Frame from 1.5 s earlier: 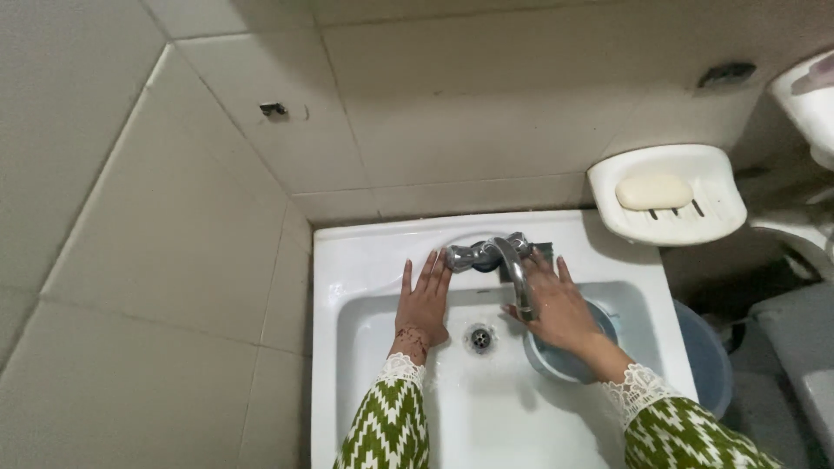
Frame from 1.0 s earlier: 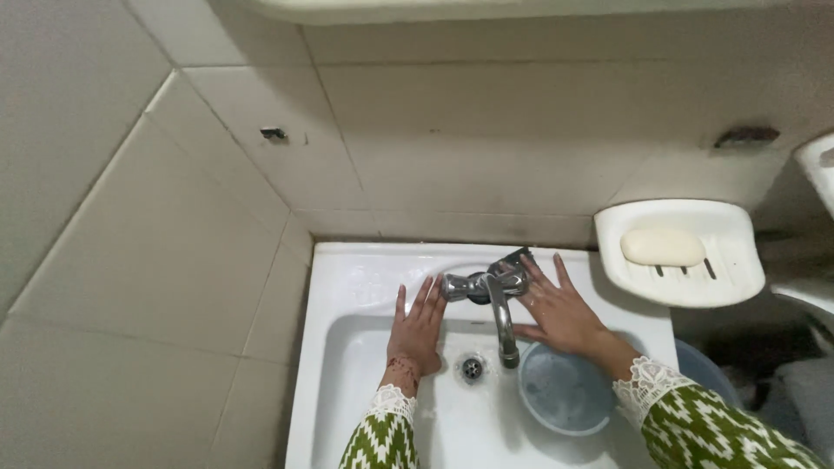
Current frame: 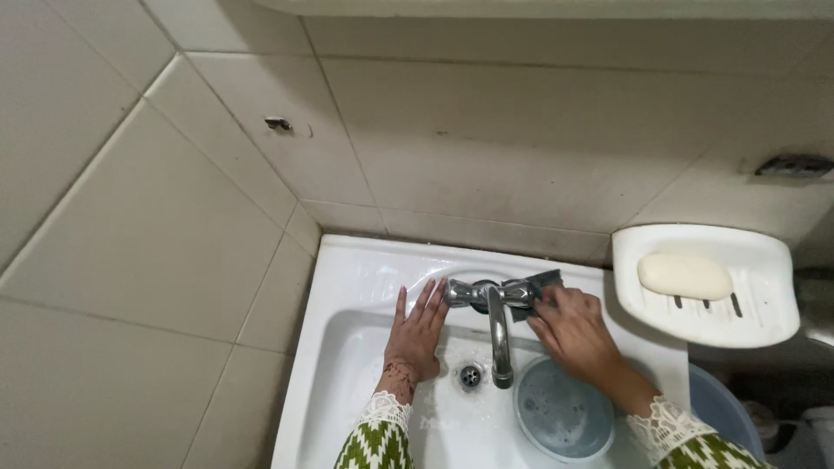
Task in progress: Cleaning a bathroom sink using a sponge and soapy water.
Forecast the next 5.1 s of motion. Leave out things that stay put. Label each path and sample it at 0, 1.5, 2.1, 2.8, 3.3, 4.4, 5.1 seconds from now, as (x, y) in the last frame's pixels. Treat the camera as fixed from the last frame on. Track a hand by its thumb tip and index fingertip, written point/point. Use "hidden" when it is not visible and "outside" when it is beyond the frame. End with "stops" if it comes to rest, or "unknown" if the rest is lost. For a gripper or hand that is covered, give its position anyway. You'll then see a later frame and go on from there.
dark green scouring pad: (542, 285) (489, 270) (484, 265) (473, 261) (501, 276) (468, 265) (487, 263)
left hand: (431, 358)/(445, 293) (440, 361)/(448, 292) (438, 357)/(448, 292) (439, 359)/(446, 291) (437, 357)/(445, 290) (439, 353)/(446, 291) (463, 320)/(481, 265)
right hand: (529, 326)/(537, 302) (504, 272)/(490, 274) (492, 292)/(479, 279) (487, 293)/(471, 279) (505, 283)/(513, 284) (471, 272)/(463, 260) (515, 278)/(497, 265)

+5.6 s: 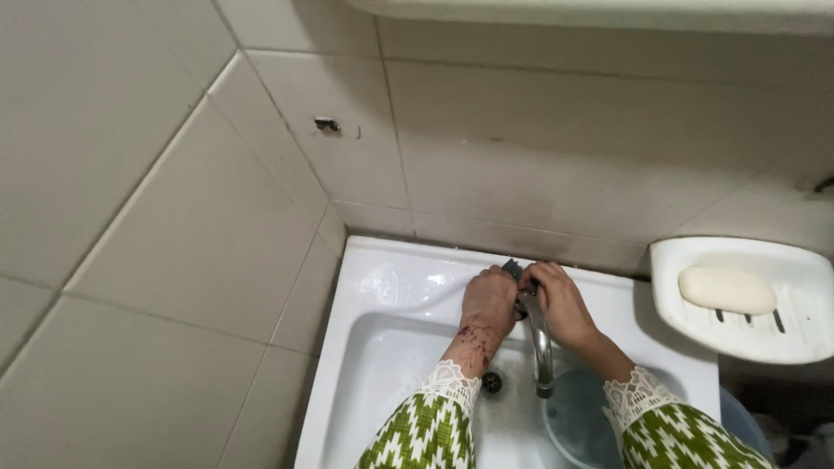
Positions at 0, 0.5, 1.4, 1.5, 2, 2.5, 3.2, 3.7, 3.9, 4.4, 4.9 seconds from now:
dark green scouring pad: (512, 270) (511, 269) (499, 276) (501, 282) (511, 278) (529, 285) (593, 300) (571, 297) (562, 296) (542, 294) (536, 302)
left hand: (514, 313)/(503, 286) (509, 316)/(503, 291) (501, 316)/(478, 277) (501, 319)/(485, 280) (509, 323)/(498, 275) (503, 312)/(482, 283) (455, 344)/(446, 285) (496, 310)/(486, 303) (532, 317)/(519, 318) (538, 318)/(554, 365) (533, 322)/(548, 371)
right hand: (543, 288)/(528, 280) (541, 292)/(525, 284) (513, 289)/(491, 278) (512, 294)/(496, 280) (524, 287)/(516, 280) (548, 285)/(542, 284) (595, 318)/(604, 314) (549, 320)/(538, 295) (541, 306)/(539, 295) (551, 287)/(554, 298) (538, 321)/(538, 302)

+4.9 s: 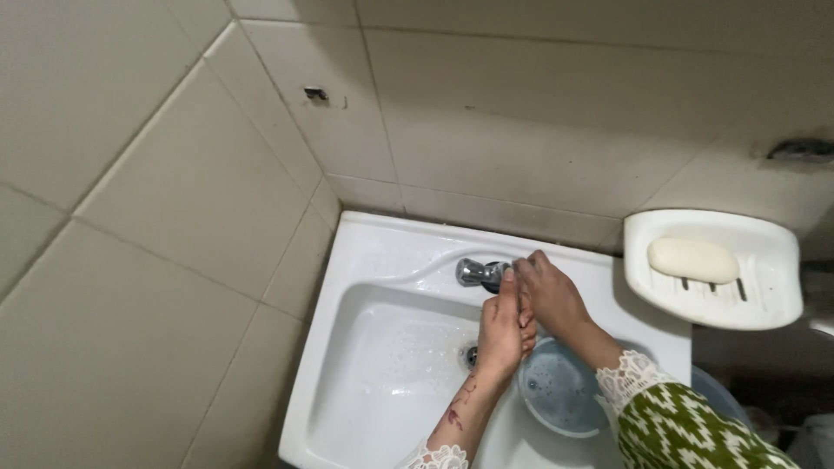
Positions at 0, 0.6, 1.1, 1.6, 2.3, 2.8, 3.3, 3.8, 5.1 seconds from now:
dark green scouring pad: (517, 267) (542, 268) (547, 270) (487, 305) (491, 285) (491, 276) (492, 270) hidden hidden
left hand: (506, 274)/(518, 320) (506, 274)/(519, 322) (499, 287)/(520, 318) (464, 333)/(473, 334) (469, 334)/(474, 328) (477, 332)/(482, 325) (453, 339)/(453, 334) (448, 333)/(456, 337) (454, 357)/(455, 353)
right hand: (519, 284)/(520, 267) (545, 263)/(542, 270) (576, 254)/(550, 242) (509, 318)/(479, 291) (495, 285)/(503, 281) (489, 250)/(499, 270) (488, 256)/(492, 263) (471, 345)/(494, 340) (505, 342)/(506, 327)

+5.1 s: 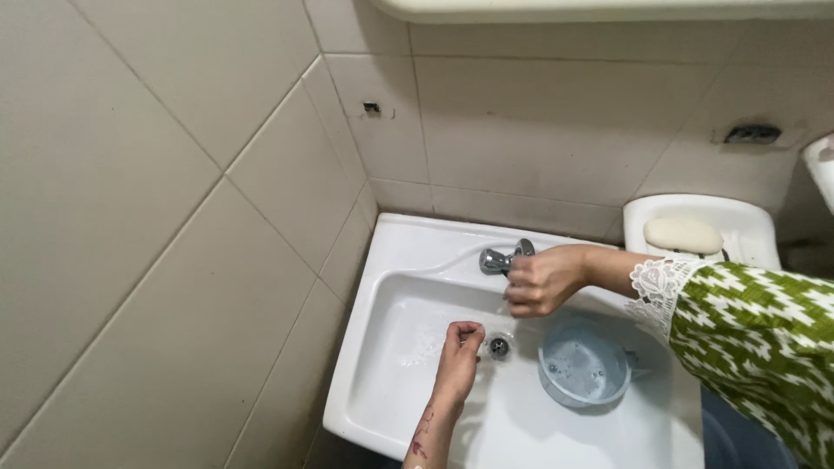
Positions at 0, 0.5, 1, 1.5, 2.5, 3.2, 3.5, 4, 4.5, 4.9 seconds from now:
dark green scouring pad: hidden hidden hidden hidden (509, 257) (519, 251) (543, 259) (534, 262) (535, 248) (533, 254)
left hand: (478, 329)/(478, 328) (483, 333)/(484, 331) (480, 333)/(480, 330) (481, 324)/(496, 325) (529, 271)/(532, 302) (530, 250)/(535, 297) stops
right hand: (524, 310)/(525, 296) (514, 311)/(522, 310) (500, 325)/(511, 310) (500, 318)/(511, 304) (510, 244)/(504, 242) (534, 260)/(520, 277) (543, 272)/(541, 285) (542, 273)/(535, 256) (535, 257)/(538, 258) (530, 272)/(531, 255)

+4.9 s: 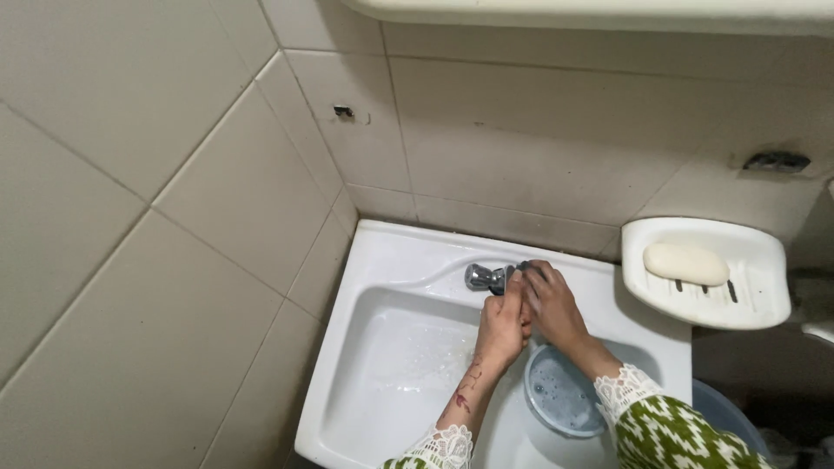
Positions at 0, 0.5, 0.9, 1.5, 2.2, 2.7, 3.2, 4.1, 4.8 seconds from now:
dark green scouring pad: (525, 270) (536, 258) (512, 336) (490, 258) (501, 259) (493, 261) (488, 255) (475, 268) (462, 233)
left hand: (514, 272)/(520, 319) (493, 279)/(515, 317) (491, 320)/(496, 320) (484, 241)/(482, 239) (502, 247)/(496, 257) (490, 257)/(487, 253) (491, 246)/(481, 256) (478, 281)/(469, 258) (455, 247)/(458, 225)
right hand: (521, 288)/(523, 270) (540, 262)/(541, 266) (509, 333)/(510, 318) (513, 365)/(507, 357) (517, 387)/(509, 385) (520, 384)/(506, 388) (515, 380)/(504, 383) (517, 394)/(505, 395) (518, 409)/(509, 411)

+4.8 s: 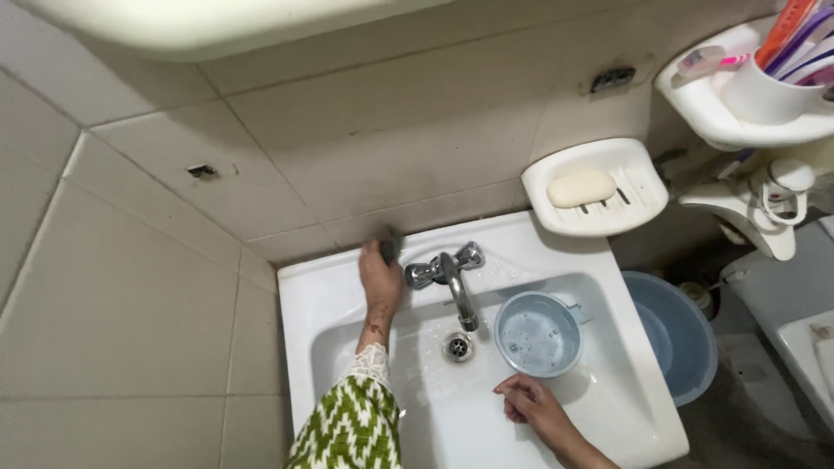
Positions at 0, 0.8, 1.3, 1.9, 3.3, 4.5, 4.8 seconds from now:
dark green scouring pad: (390, 246) (434, 288) (495, 309) (489, 263) (484, 254) (404, 306) (409, 263)
left hand: (389, 262)/(383, 241) (431, 319)/(412, 274) (506, 319)/(498, 293) (465, 268)/(480, 260) (458, 259)/(470, 255) (405, 309)/(408, 307) (401, 279)/(398, 258)
right hand: (506, 389)/(499, 394) (514, 389)/(504, 399) (509, 312)/(498, 297) (500, 256)/(488, 236) (479, 240)/(475, 238) (430, 335)/(424, 292) (436, 326)/(435, 300)

